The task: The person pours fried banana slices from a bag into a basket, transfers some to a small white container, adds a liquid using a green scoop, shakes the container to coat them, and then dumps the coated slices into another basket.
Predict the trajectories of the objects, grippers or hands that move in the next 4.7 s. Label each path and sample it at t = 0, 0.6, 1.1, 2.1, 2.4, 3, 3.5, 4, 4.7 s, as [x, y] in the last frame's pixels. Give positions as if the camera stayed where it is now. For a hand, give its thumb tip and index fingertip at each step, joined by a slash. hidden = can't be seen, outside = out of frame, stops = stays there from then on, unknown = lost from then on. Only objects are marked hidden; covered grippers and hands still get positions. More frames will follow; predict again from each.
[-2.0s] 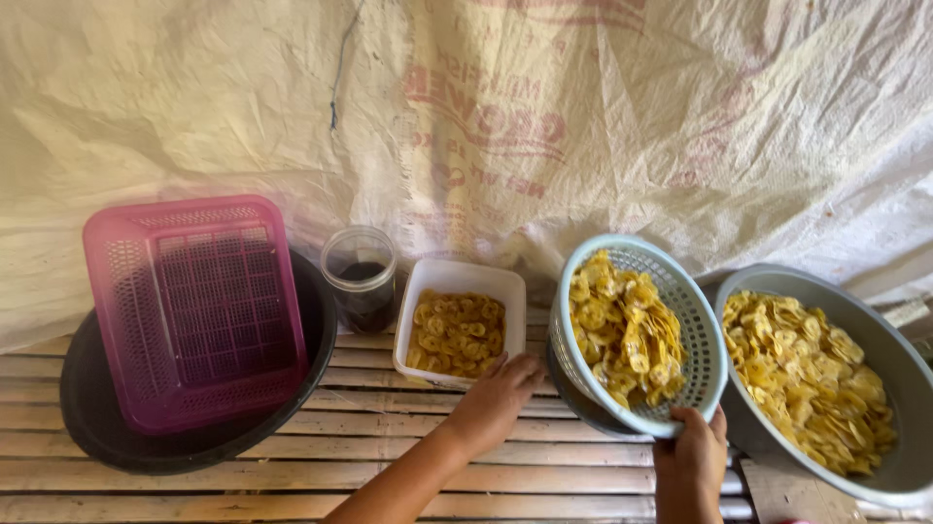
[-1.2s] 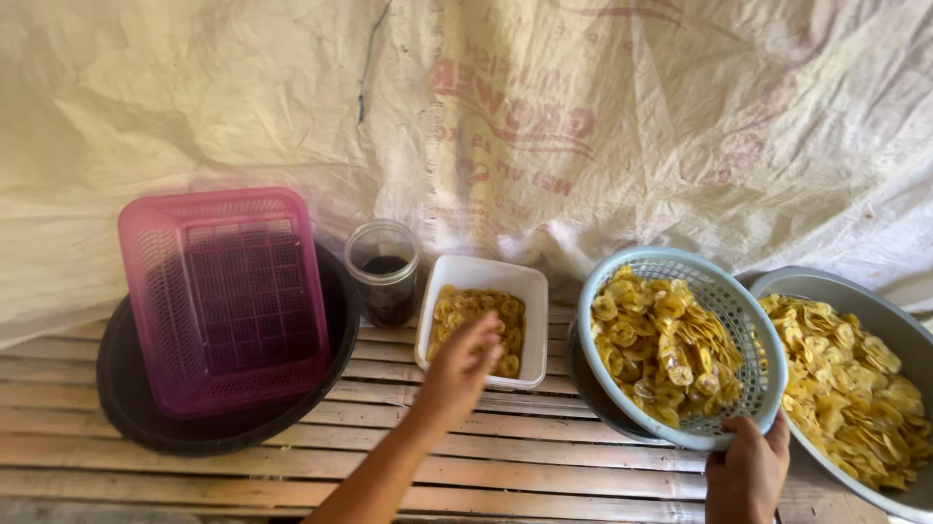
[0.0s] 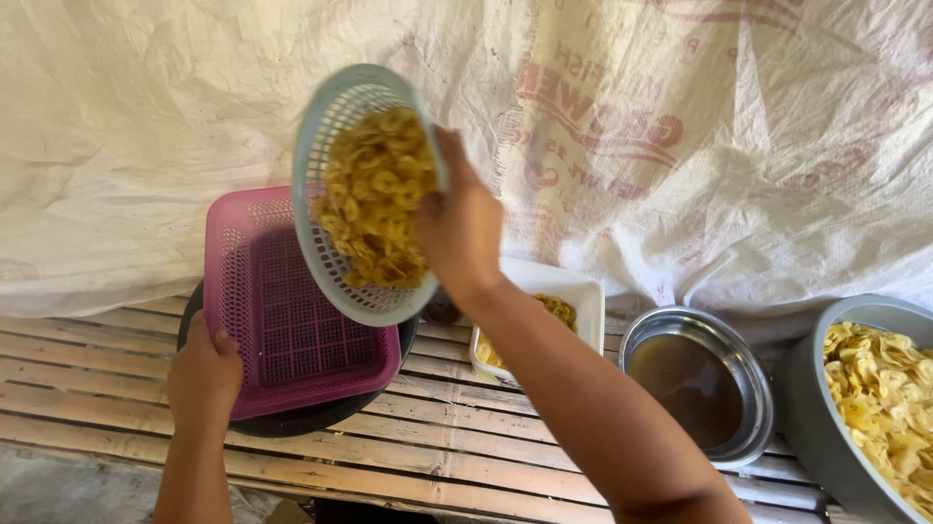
light blue round colander: [370, 196] [305, 179] [251, 201] [289, 191] [318, 197] [250, 235] [254, 241] [255, 252] [266, 268]
pink rectangular basket: [299, 303] [308, 307] [304, 321] [303, 316] [294, 316] stops
stainless steel bowl: [695, 387] [695, 387] [695, 387] [695, 387] [695, 387] [695, 387] [697, 399] [722, 407] [709, 331]
clear plastic jar: [442, 303] [442, 303] [442, 303] [442, 303] [442, 303] [442, 303] [442, 303] [442, 303] [452, 265]
batch of fried banana slices: [376, 196] [298, 318] [306, 332] [310, 323] [302, 341] stops
left hand: [223, 332]/[206, 317] [228, 322]/[215, 303] [228, 326]/[219, 307] [225, 335]/[202, 311] [218, 300]/[236, 284] [208, 315]/[202, 298] [205, 315]/[203, 313] [188, 304]/[190, 301] [454, 310]/[454, 278]
right hand: [444, 200]/[444, 133] [322, 232]/[287, 184] [344, 256]/[309, 245] [396, 243]/[367, 218] [432, 248]/[452, 196] [759, 456]/[787, 455] [733, 467]/[748, 465] [771, 491]/[782, 483] [799, 393]/[793, 380]

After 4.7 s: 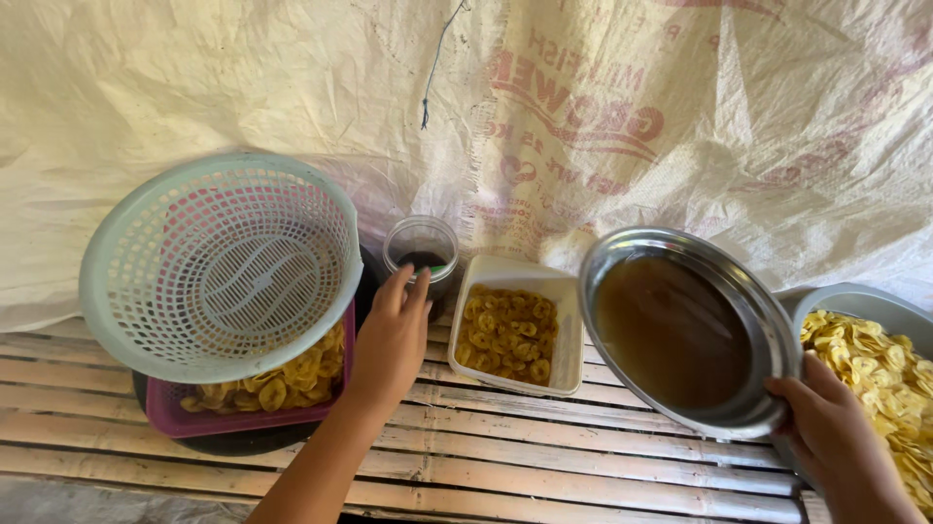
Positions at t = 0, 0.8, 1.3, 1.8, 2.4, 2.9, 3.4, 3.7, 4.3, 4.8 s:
stainless steel bowl: [690, 332] [569, 285] [560, 272] [554, 256] [548, 235] [539, 215] [515, 192] [481, 195] [427, 237] [463, 226]
clear plastic jar: [421, 262] [426, 315] stops
left hand: [427, 308]/[425, 274] [407, 349]/[419, 325] [419, 351]/[414, 330] [421, 349]/[417, 329] [419, 349]/[415, 328] [418, 348]/[413, 327] [419, 349]/[412, 329] [420, 349]/[413, 329] [418, 350]/[410, 328] [329, 346]/[306, 316]
right hand: [771, 376]/[765, 363] [661, 286]/[654, 263] [651, 261]/[647, 237] [652, 242]/[650, 214] [648, 221]/[648, 192] [639, 204]/[638, 166] [607, 198]/[612, 143] [575, 215]/[577, 147] [520, 284]/[505, 230] [556, 280]/[558, 215]

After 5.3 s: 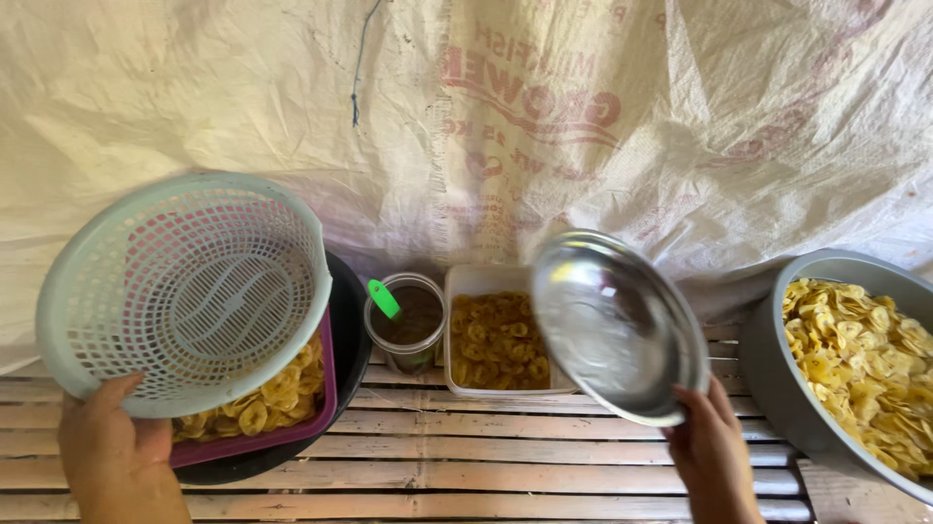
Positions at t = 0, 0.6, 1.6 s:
light blue round colander: [184, 294] [507, 293] [647, 345]
stainless steel bowl: [618, 327] [655, 346] hidden
left hand: [133, 372]/[88, 338] [414, 380]/[372, 320] [466, 386]/[442, 351]
right hand: [682, 392]/[685, 366] [693, 404]/[691, 402] [711, 401]/[747, 391]

